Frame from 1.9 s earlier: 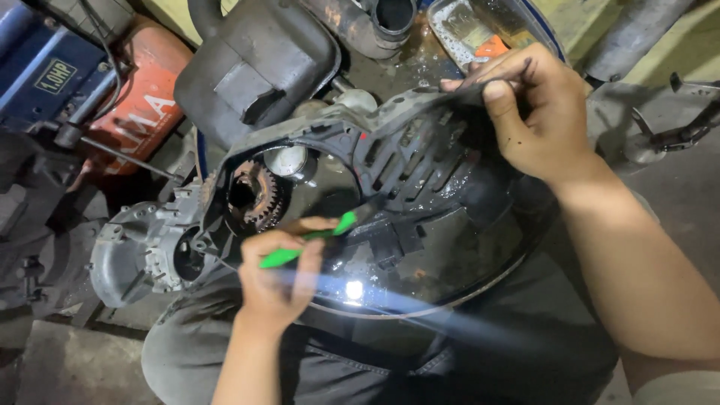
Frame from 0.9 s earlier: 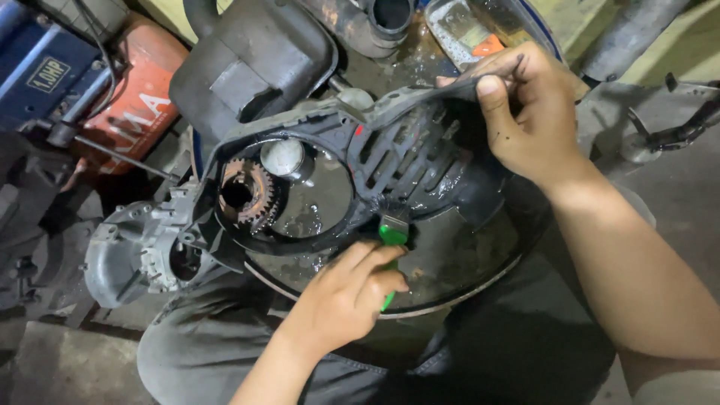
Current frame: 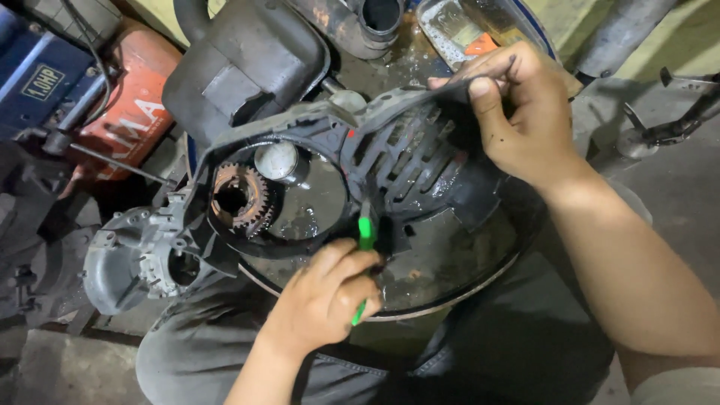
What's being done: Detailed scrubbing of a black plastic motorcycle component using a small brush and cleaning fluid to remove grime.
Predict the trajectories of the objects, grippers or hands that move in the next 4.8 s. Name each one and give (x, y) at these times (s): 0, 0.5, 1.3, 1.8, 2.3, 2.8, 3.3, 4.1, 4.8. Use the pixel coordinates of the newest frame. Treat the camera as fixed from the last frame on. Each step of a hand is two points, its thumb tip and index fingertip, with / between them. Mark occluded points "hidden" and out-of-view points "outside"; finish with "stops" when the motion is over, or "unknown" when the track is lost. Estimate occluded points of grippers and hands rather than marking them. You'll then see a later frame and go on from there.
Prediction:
black plastic vented engine cover: (356, 182) (355, 186) (354, 187) (355, 187) (347, 189) (349, 192) (345, 194) (340, 189) (340, 189)
green-handled brush: (364, 247) (353, 248) (310, 208) (320, 199) (293, 205) (248, 201) (306, 191) (349, 229) (375, 214)
left hand: (377, 286)/(371, 279) (365, 275)/(349, 266) (319, 235)/(311, 225) (329, 229)/(323, 217) (305, 229)/(281, 229) (258, 218)/(249, 204) (314, 218)/(313, 195) (352, 269)/(349, 256) (369, 239)/(358, 218)
right hand: (471, 83)/(480, 80) (474, 78)/(480, 76) (464, 84)/(463, 83) (453, 87)/(454, 92) (448, 89)/(449, 96) (444, 95)/(425, 78) (433, 100)/(418, 94) (430, 101)/(421, 98) (437, 115)/(455, 118)

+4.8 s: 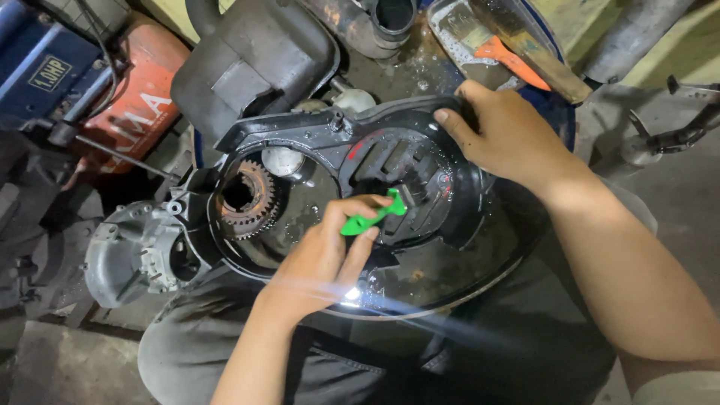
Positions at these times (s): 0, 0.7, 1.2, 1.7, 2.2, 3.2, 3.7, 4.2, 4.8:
black plastic vented engine cover: (347, 187) (347, 156) (345, 172) (353, 171) (351, 192) (352, 190) (351, 182) (350, 188) (349, 190)
green-handled brush: (382, 211) (396, 184) (406, 218) (349, 198) (253, 183) (324, 209) (326, 221) (331, 227) (362, 245)
left hand: (376, 236)/(366, 215) (383, 205)/(374, 183) (386, 232)/(383, 206) (339, 213)/(319, 195) (262, 201)/(226, 202) (331, 231)/(325, 238) (322, 235)/(317, 233) (348, 247)/(336, 220) (377, 256)/(368, 236)
right hand: (446, 116)/(464, 120) (448, 108)/(446, 89) (450, 107)/(450, 90) (451, 108)/(449, 106) (449, 114)/(457, 105) (446, 107)/(454, 105) (447, 107)/(455, 103) (447, 112)/(458, 86) (380, 234)/(362, 206)

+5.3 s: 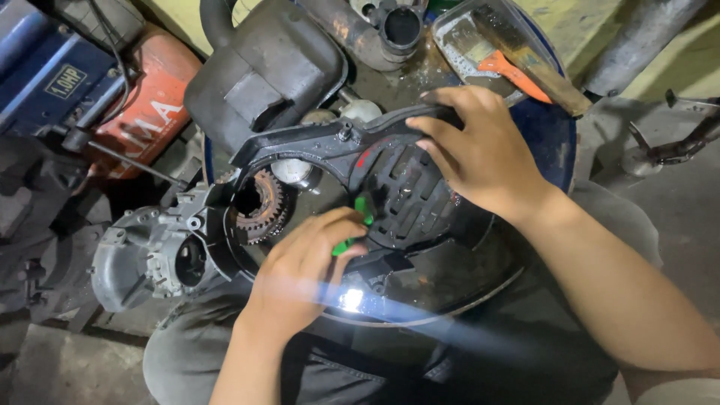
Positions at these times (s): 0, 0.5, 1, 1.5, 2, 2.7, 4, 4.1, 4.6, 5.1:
black plastic vented engine cover: (356, 191) (357, 194) (357, 203) (359, 204) (358, 202) (353, 205) (361, 213) (361, 213) (370, 207) (373, 205)
green-handled brush: (359, 222) (372, 219) (401, 191) (579, 57) (500, 66) (514, 62) (347, 193) (330, 192) (343, 213) (357, 226)
left hand: (361, 251)/(359, 228) (379, 243)/(380, 206) (337, 175)/(332, 119) (344, 178)/(345, 125) (342, 183)/(342, 125) (351, 185)/(338, 128) (351, 203)/(357, 186) (338, 204)/(344, 185) (356, 234)/(355, 202) (368, 240)/(365, 221)
right hand: (425, 144)/(415, 121) (404, 231)/(386, 191) (402, 202)/(403, 190) (593, 63)/(629, 32) (508, 71)/(517, 51) (526, 60)/(535, 38) (423, 164)/(394, 133) (453, 117)/(439, 83) (447, 98)/(451, 112) (447, 97)/(456, 116)

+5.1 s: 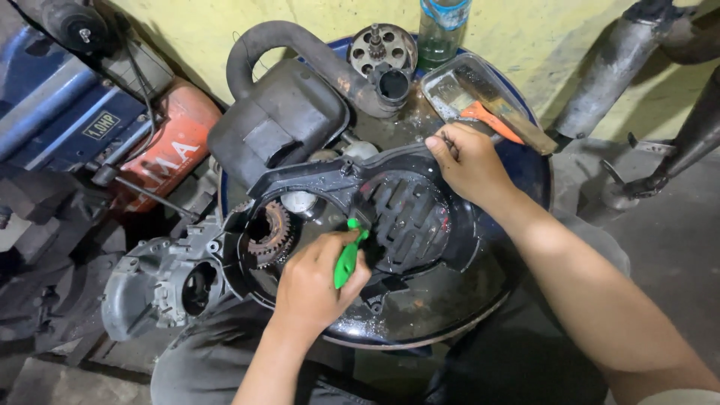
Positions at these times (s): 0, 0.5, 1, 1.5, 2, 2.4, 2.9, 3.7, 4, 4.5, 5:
black plastic vented engine cover: (367, 225) (360, 216) (355, 215) (354, 211) (350, 208) (349, 207) (349, 213) (350, 218) (351, 216) (349, 214) (351, 222)
green-handled brush: (352, 241) (366, 225) (379, 226) (401, 236) (402, 239) (398, 238) (412, 233) (415, 238) (416, 225) (389, 208) (420, 245)
left hand: (362, 252)/(360, 236) (367, 241)/(373, 220) (383, 244)/(387, 219) (399, 252)/(406, 228) (395, 257)/(404, 236) (388, 257)/(396, 236) (408, 248)/(419, 231) (411, 249)/(426, 245) (417, 237)/(427, 228) (387, 221)/(403, 213) (395, 263)/(417, 267)

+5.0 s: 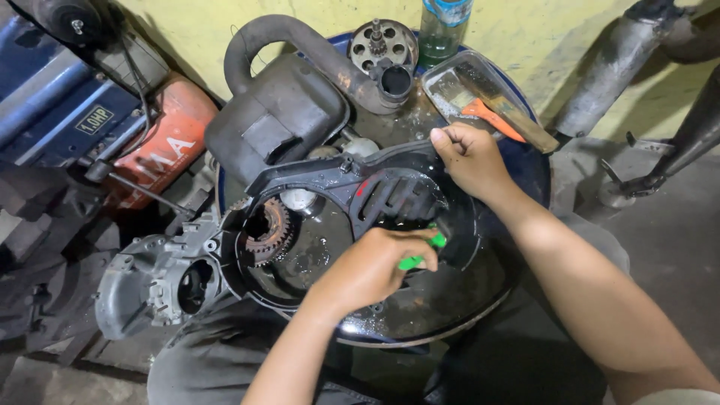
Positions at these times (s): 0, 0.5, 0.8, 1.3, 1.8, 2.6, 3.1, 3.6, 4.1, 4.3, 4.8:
green-handled brush: (428, 247) (364, 262) (330, 231) (302, 225) (288, 229) (280, 221) (326, 226) (346, 225) (340, 227) (334, 226) (331, 224)
left hand: (402, 265)/(425, 270) (354, 275)/(365, 262) (323, 266)/(334, 243) (306, 234)/(312, 221) (290, 240)/(300, 227) (286, 233)/(294, 215) (344, 245)/(345, 236) (354, 236)/(361, 236) (346, 239)/(355, 242) (341, 237)/(350, 239) (337, 231)/(345, 236)

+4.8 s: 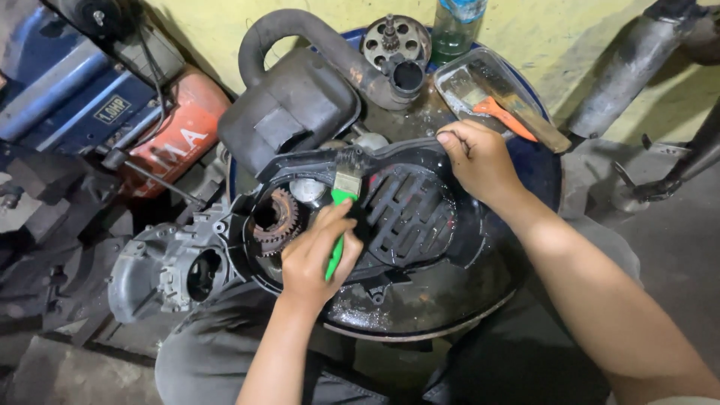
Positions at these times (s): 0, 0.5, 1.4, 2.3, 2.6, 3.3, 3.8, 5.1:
black plastic vented engine cover: (364, 220) (366, 218) (366, 215) (360, 216) (360, 217) (365, 207) (369, 210) (366, 203)
green-handled brush: (341, 214) (342, 216) (342, 218) (329, 219) (291, 205) (328, 231) (335, 236) (331, 239)
left hand: (346, 221)/(355, 226) (348, 224)/(358, 228) (348, 227)/(358, 227) (334, 230)/(347, 225) (299, 207)/(274, 203) (326, 237)/(303, 213) (326, 245)/(315, 222) (324, 246)/(319, 228)
right hand: (441, 132)/(437, 139) (442, 130)/(436, 138) (442, 129)/(440, 139) (429, 138)/(426, 132) (431, 135)/(428, 132) (461, 117)/(455, 121) (467, 129)/(467, 129) (478, 140)/(478, 145)

